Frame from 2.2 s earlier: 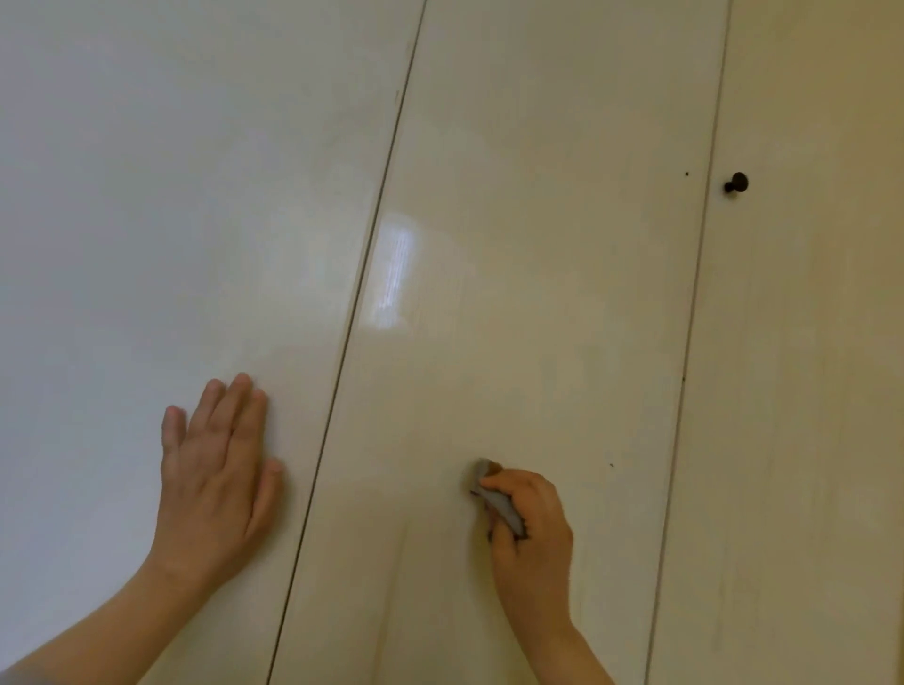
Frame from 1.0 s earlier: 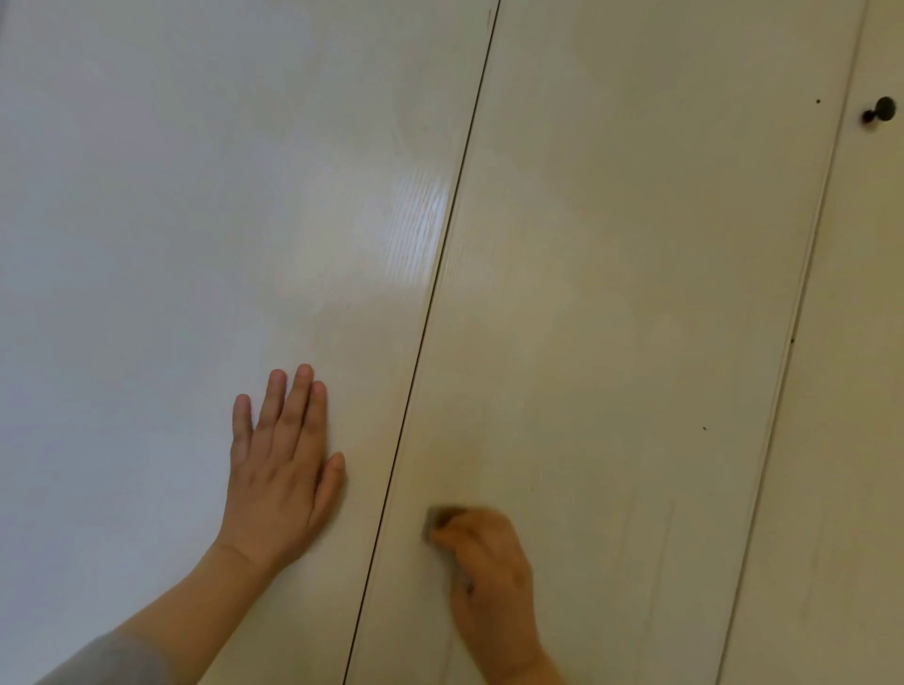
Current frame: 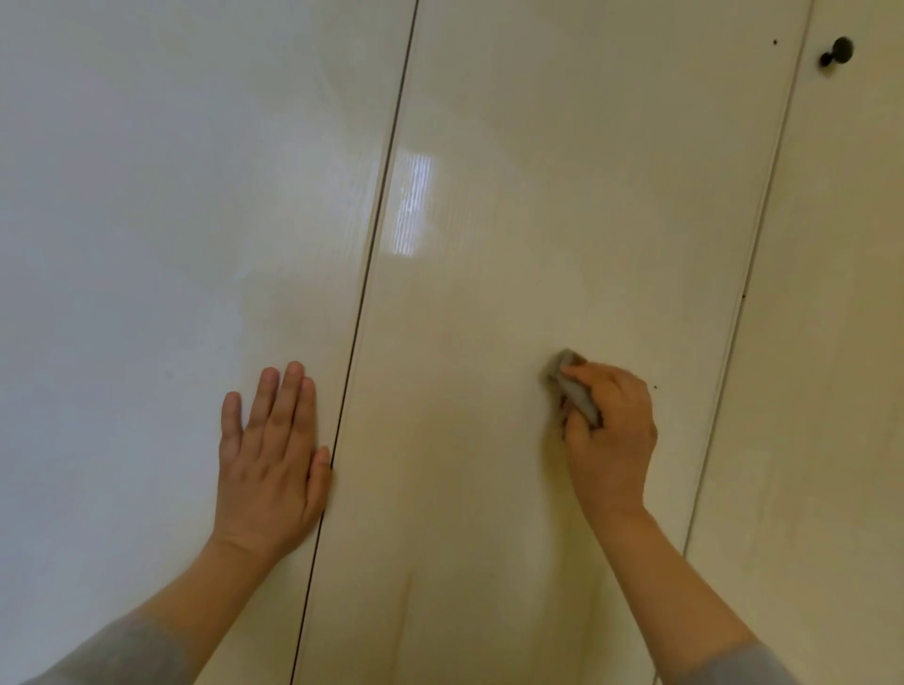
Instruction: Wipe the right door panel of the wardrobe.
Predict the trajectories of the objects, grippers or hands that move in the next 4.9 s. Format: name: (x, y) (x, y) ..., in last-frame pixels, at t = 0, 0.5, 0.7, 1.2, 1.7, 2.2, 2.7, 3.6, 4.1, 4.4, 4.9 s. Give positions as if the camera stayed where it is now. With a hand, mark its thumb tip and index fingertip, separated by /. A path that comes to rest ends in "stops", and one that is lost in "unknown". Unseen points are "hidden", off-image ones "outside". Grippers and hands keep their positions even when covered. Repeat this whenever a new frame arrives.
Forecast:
gray scouring pad: (573, 387) (562, 474) (618, 408) (654, 455) (607, 578) (644, 585) (394, 528) (367, 620) (457, 573) (511, 611) outside
left hand: (321, 440)/(301, 372) (321, 440)/(300, 372) (321, 439)/(300, 372) (320, 438)/(299, 371) (321, 439)/(298, 371) (324, 438)/(301, 370) (242, 542)/(219, 472) (252, 602)/(239, 530) (310, 636)/(296, 560) (337, 634)/(306, 559) (356, 637)/(309, 560)
right hand: (578, 395)/(567, 376) (573, 483)/(557, 462) (629, 426)/(612, 402) (657, 473)/(646, 444) (616, 593)/(595, 557) (650, 610)/(634, 573) (401, 523)/(391, 509) (382, 622)/(367, 622) (480, 590)/(460, 577) (522, 611)/(507, 599) outside/(513, 678)

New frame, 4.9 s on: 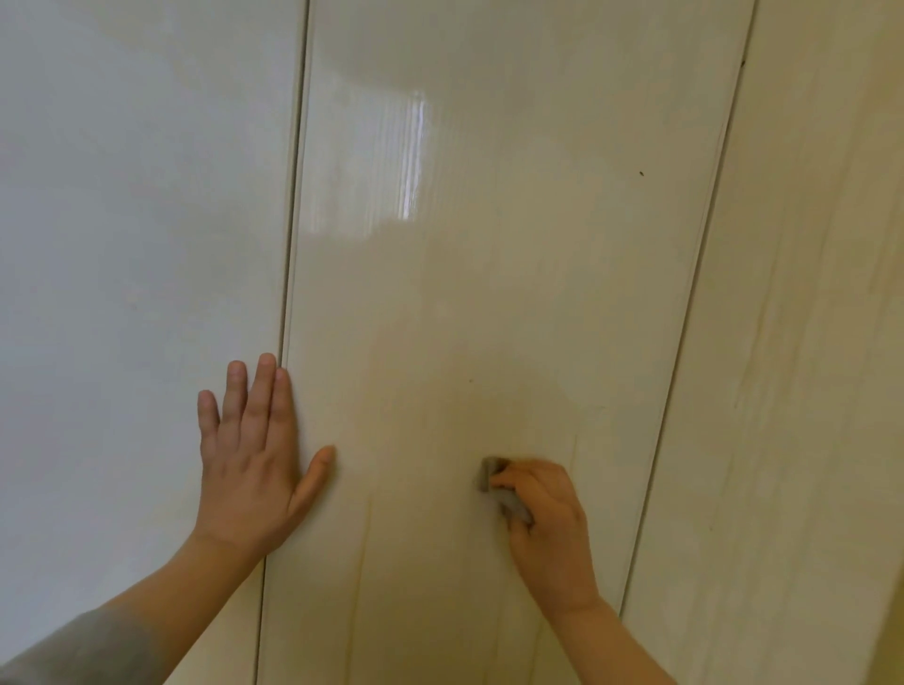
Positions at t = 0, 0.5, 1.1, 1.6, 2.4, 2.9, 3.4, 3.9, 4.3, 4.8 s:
gray scouring pad: (503, 491) (552, 511) (615, 503) (413, 495) (306, 527) (333, 597) (411, 522) (465, 476) (465, 594) (500, 636)
left hand: (330, 436)/(279, 368) (331, 437)/(277, 368) (339, 438)/(276, 369) (244, 530)/(208, 471) (193, 569)/(203, 484) (212, 564)/(191, 480) (282, 606)/(217, 484) (329, 591)/(244, 486) (338, 606)/(247, 491) (340, 611)/(250, 492)
right hand: (519, 500)/(496, 482) (556, 521)/(538, 507) (622, 521)/(608, 499) (425, 513)/(404, 483) (330, 532)/(302, 517) (352, 613)/(326, 599) (426, 525)/(408, 509) (478, 487)/(466, 466) (478, 601)/(457, 576) (504, 647)/(484, 627)

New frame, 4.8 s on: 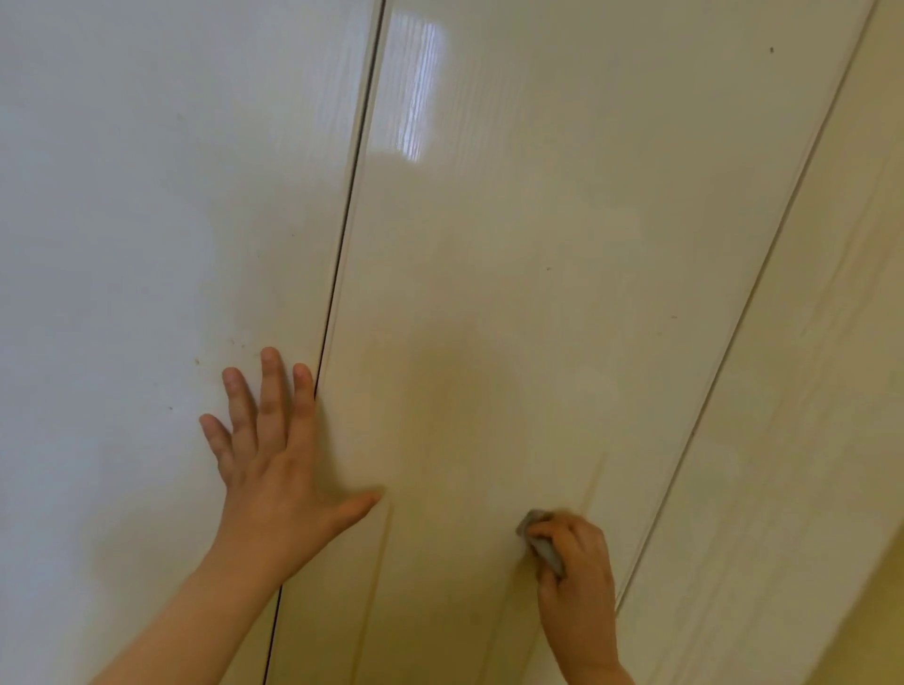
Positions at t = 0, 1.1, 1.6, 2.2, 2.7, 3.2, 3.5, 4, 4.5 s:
gray scouring pad: (540, 540) (638, 504) (458, 524) (316, 496) (364, 478) (353, 572) (451, 486) (491, 499) (493, 571)
left hand: (384, 499)/(295, 366) (385, 502)/(303, 366) (297, 538)/(242, 452) (254, 583)/(217, 450) (250, 580)/(210, 450) (248, 581)/(213, 451) (277, 581)/(243, 448) (314, 593)/(259, 449) (343, 571)/(260, 449)
right hand: (541, 551)/(525, 529) (640, 532)/(626, 500) (459, 533)/(444, 503) (321, 498)/(312, 487) (388, 493)/(366, 473) (368, 579)/(354, 575) (468, 496)/(454, 471) (502, 506)/(491, 479) (496, 576)/(483, 552)

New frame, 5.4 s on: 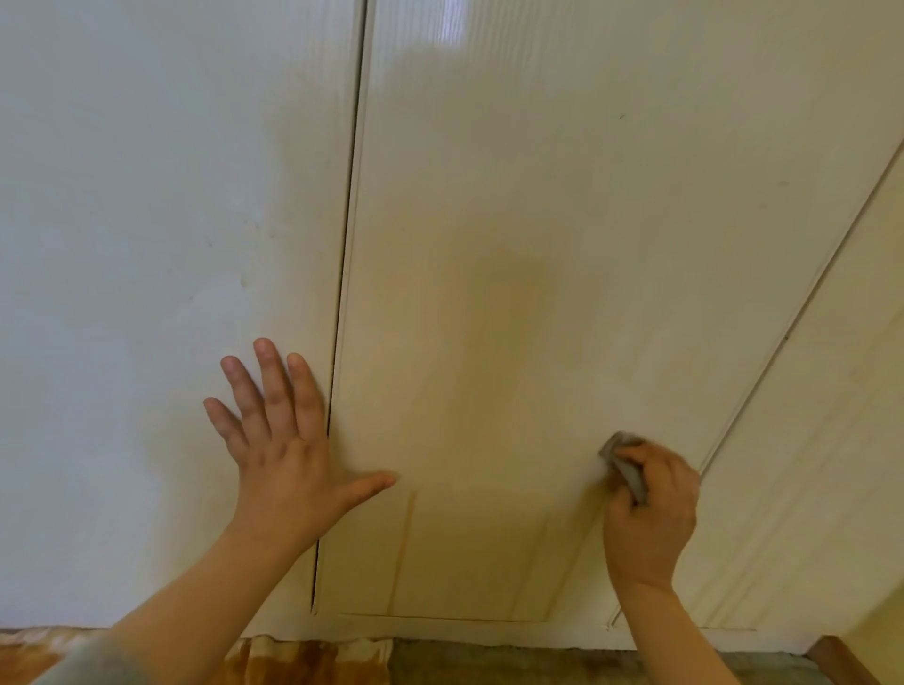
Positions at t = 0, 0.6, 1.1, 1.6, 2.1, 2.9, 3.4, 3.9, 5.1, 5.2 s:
gray scouring pad: (624, 465) (675, 472) (496, 529) (353, 467) (404, 463) (450, 547) (495, 525) (548, 513) (618, 565) (615, 583)
left hand: (399, 474)/(294, 355) (402, 475)/(298, 355) (321, 527)/(297, 406) (265, 565)/(268, 431) (272, 570)/(254, 436) (346, 554)/(265, 440) (366, 572)/(308, 450) stops
right hand: (627, 487)/(616, 457) (672, 499)/(668, 464) (486, 527)/(478, 505) (365, 471)/(354, 464) (417, 454)/(412, 446) (468, 554)/(449, 549) (516, 531)/(495, 521) (560, 513)/(550, 498) (623, 591)/(610, 564) (617, 609)/(602, 582)

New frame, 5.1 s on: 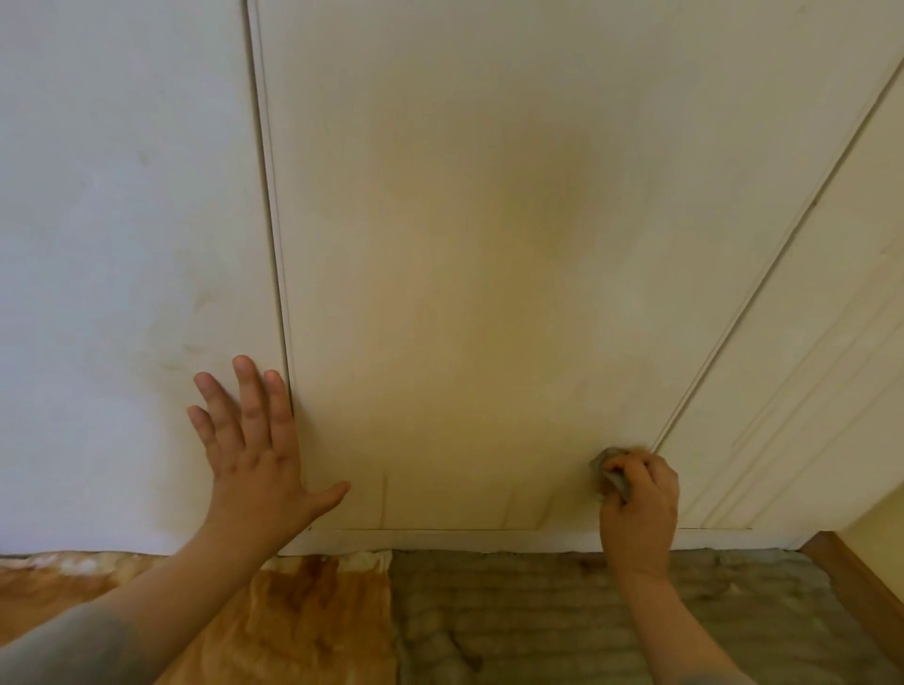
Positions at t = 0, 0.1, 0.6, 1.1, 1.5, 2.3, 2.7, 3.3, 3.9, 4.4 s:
gray scouring pad: (612, 472) (609, 490) (409, 519) (310, 463) (323, 515) (436, 473) (421, 536) (475, 531) (507, 539) (533, 540)
left hand: (351, 490)/(278, 368) (348, 494)/(278, 369) (274, 561)/(262, 436) (226, 542)/(200, 408) (238, 533)/(202, 405) (316, 549)/(280, 436) (327, 546)/(284, 436) (334, 542)/(284, 436) (345, 536)/(285, 436) (347, 531)/(287, 434)
right hand: (617, 496)/(604, 471) (611, 513)/(595, 489) (410, 532)/(394, 511) (320, 470)/(313, 464) (326, 529)/(315, 521) (439, 469)/(432, 449) (425, 556)/(411, 541) (492, 548)/(472, 535) (515, 554)/(500, 537) (538, 555)/(524, 530)

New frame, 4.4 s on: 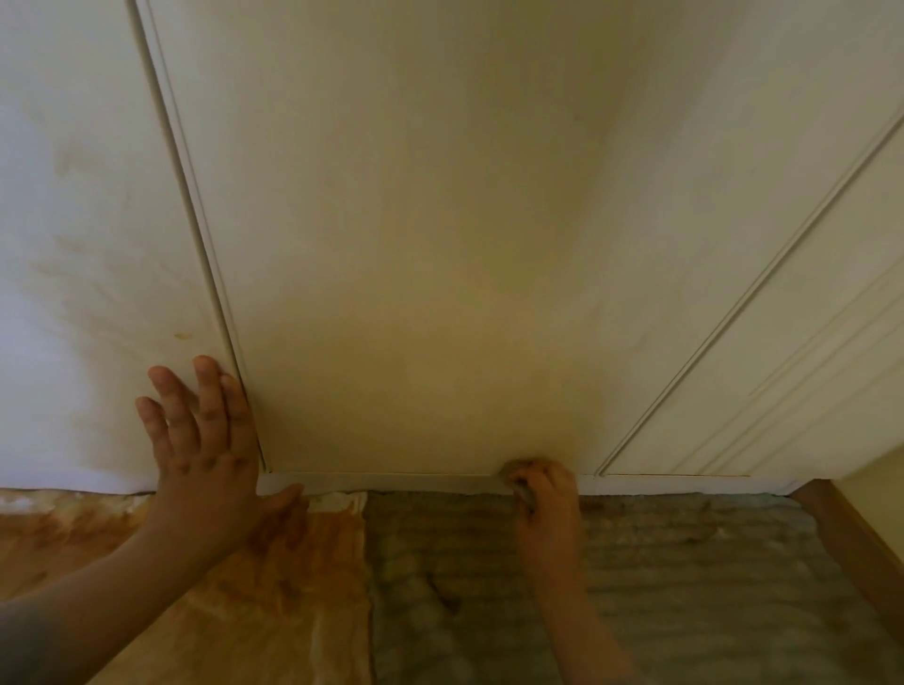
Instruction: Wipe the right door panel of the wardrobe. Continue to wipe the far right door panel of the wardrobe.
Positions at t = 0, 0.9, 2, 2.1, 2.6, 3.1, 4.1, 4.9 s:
gray scouring pad: (520, 484) (523, 481) (111, 334) (160, 404) (74, 416) (254, 475) (586, 501) hidden
left hand: (310, 475)/(232, 365) (294, 500)/(239, 383) outside/(8, 414) (5, 539)/(16, 413) outside (43, 537)/(68, 443) (454, 590)/(462, 509) unknown
right hand: (524, 500)/(511, 475) (518, 483)/(525, 465) (129, 336)/(114, 334) (179, 419)/(150, 413) (92, 427)/(76, 429) (247, 489)/(276, 492) (596, 544)/(579, 514) unknown

